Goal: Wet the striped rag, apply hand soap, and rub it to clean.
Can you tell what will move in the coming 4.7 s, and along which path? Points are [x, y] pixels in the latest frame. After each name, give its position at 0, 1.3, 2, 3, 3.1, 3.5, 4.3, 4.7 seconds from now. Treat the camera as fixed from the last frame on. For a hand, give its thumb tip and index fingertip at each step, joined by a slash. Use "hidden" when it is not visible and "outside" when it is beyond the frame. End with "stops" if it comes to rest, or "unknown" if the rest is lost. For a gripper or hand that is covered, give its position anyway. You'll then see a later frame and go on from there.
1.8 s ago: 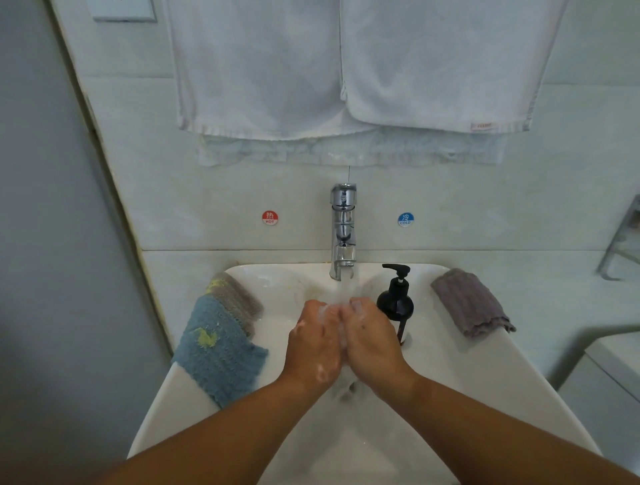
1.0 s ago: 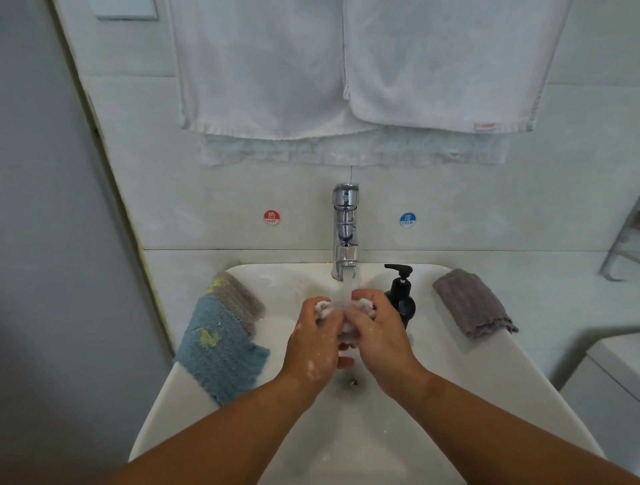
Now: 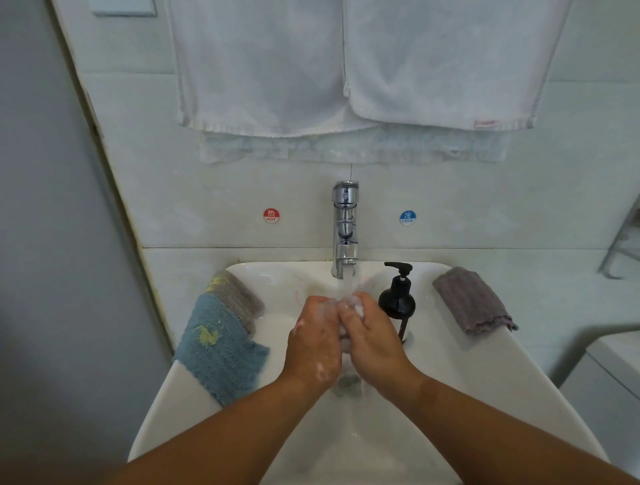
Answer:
left hand: [334, 296]/[339, 301] [333, 300]/[331, 295] [334, 288]/[338, 291] [334, 294]/[334, 294] [337, 291]/[337, 292] [336, 294]/[341, 302] [341, 294]/[339, 297] [351, 289]/[347, 286]
right hand: [346, 300]/[338, 307] [341, 288]/[332, 312] [344, 291]/[340, 290] [346, 299]/[342, 300] [346, 297]/[340, 296] [348, 291]/[330, 318] [350, 301]/[343, 308] [355, 296]/[349, 295]

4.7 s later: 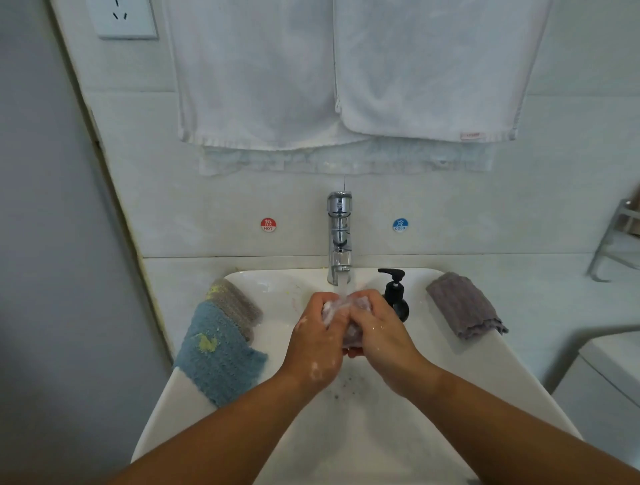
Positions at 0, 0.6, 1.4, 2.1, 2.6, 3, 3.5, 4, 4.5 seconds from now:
purple and white striped rag: [347, 319] [348, 264] [342, 243] [340, 248] [338, 278] [337, 300] [335, 325] [332, 322] [329, 318]
left hand: [345, 295]/[342, 293] [338, 237]/[340, 242] [331, 216]/[334, 220] [326, 219]/[331, 221] [323, 288]/[332, 306] [321, 304]/[337, 330] [325, 299]/[331, 307] [320, 309]/[324, 310] [316, 298]/[327, 303]
right hand: [349, 302]/[344, 301] [349, 243]/[348, 241] [344, 220]/[343, 198] [342, 219]/[337, 191] [339, 289]/[331, 305] [335, 310]/[330, 333] [339, 297]/[331, 305] [337, 302]/[329, 336] [332, 301]/[325, 305]

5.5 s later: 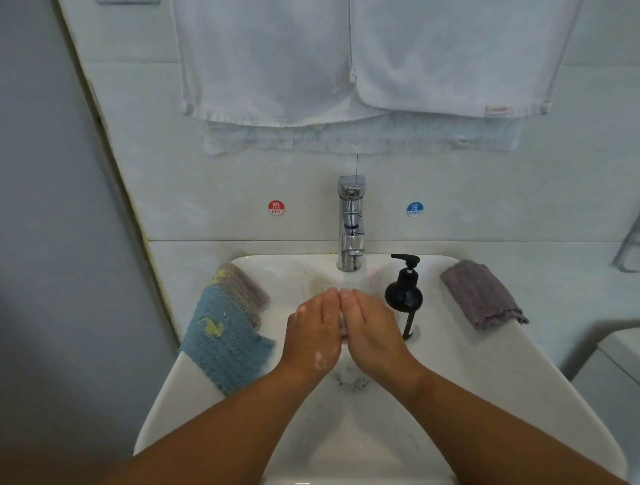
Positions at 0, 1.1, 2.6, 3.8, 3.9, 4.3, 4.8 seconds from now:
purple and white striped rag: [343, 322] [340, 307] [348, 296] [345, 305] [345, 300] [349, 329] [351, 337]
left hand: [329, 285]/[346, 309] [345, 305]/[330, 288] [282, 257]/[288, 272] [269, 257]/[275, 266] [273, 261]/[276, 267] [294, 275]/[293, 293] [330, 312]/[357, 294]
right hand: [343, 288]/[332, 313] [348, 301]/[349, 279] [405, 267]/[401, 270] [422, 264]/[422, 267] [422, 266]/[424, 270] [394, 282]/[398, 292] [335, 308]/[345, 290]

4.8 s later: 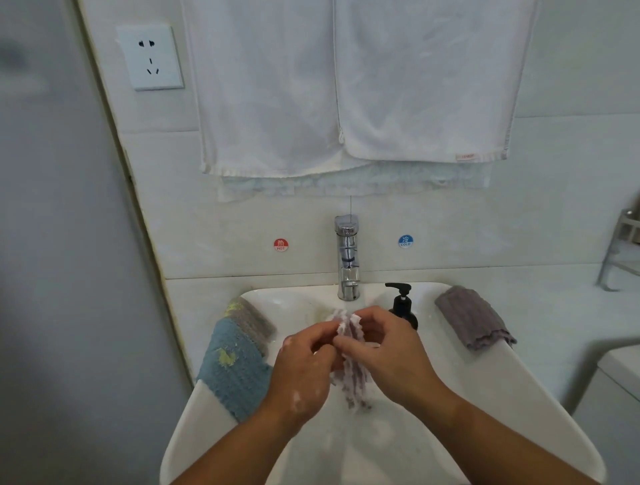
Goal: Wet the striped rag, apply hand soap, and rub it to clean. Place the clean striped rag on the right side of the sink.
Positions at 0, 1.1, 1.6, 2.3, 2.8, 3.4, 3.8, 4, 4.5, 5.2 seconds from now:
purple and white striped rag: [351, 360] [356, 374] [347, 363] [363, 366] [421, 386] [497, 320] [486, 325] [486, 326] [479, 319] [479, 319]
left hand: [331, 338]/[354, 320] [330, 366]/[313, 357] [316, 333]/[321, 321] [328, 331]/[327, 317] [395, 390]/[400, 340] [478, 324]/[477, 291] [478, 329]/[465, 293] [477, 329]/[466, 294] [382, 380]/[384, 348] [207, 328]/[223, 315]
right hand: [335, 334]/[344, 318] [373, 341]/[371, 339] [371, 315]/[371, 336] [377, 337]/[385, 301] [439, 397]/[425, 331] [523, 322]/[498, 291] [511, 333]/[486, 304] [505, 333]/[484, 304] [445, 364]/[417, 326] [264, 355]/[259, 335]

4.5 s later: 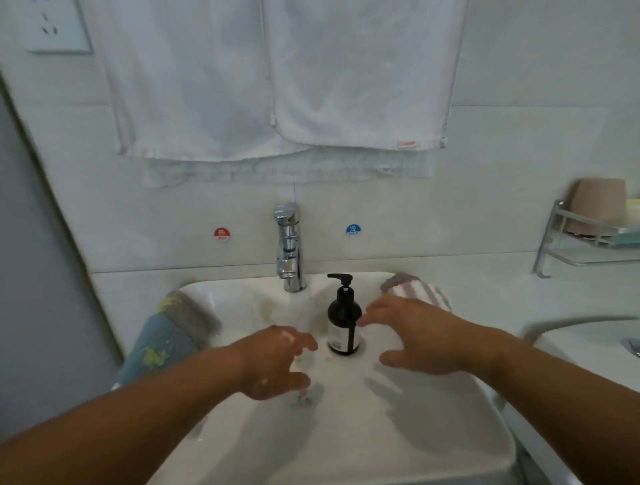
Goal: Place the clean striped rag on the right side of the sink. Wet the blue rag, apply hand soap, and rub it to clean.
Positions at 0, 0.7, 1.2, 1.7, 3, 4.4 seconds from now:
blue rag with yellow stain: [160, 367] [160, 367] [161, 372] [154, 369] [291, 420] [290, 416]
left hand: [314, 374]/[322, 340] [133, 326]/[153, 312] [139, 329]/[141, 328] [140, 322]/[139, 319] [251, 430]/[253, 388] [251, 430]/[260, 384]
right hand: [378, 355]/[353, 318] [197, 353]/[194, 332] [180, 349]/[189, 341] [199, 340]/[205, 337] [304, 311]/[304, 299] [278, 198]/[279, 195]

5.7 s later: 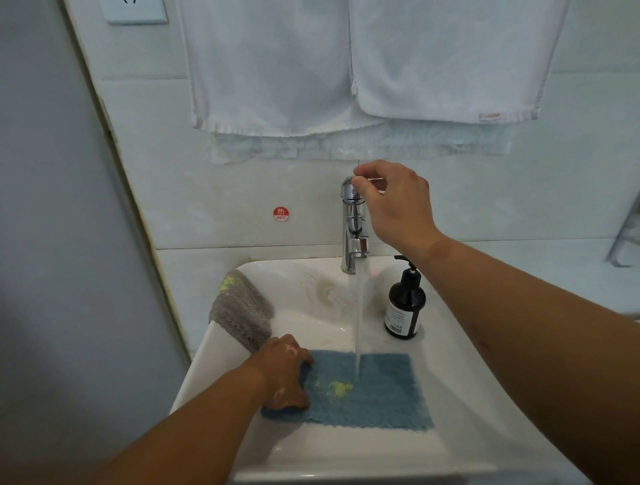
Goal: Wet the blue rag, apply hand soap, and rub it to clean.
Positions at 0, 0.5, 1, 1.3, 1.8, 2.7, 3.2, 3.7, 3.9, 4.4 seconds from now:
black pump soap bottle: [405, 304] [405, 304] [405, 304] [405, 304] [405, 304] [415, 362] [410, 403] [410, 405] [410, 405] [405, 321]
right hand: [356, 173]/[354, 171] [357, 174]/[353, 170] [358, 177]/[355, 174] [358, 193]/[355, 185] [406, 286]/[427, 263] [379, 362]/[369, 279] [382, 415]/[337, 348] [376, 415]/[335, 349] [379, 415]/[339, 355] [379, 323]/[379, 264]

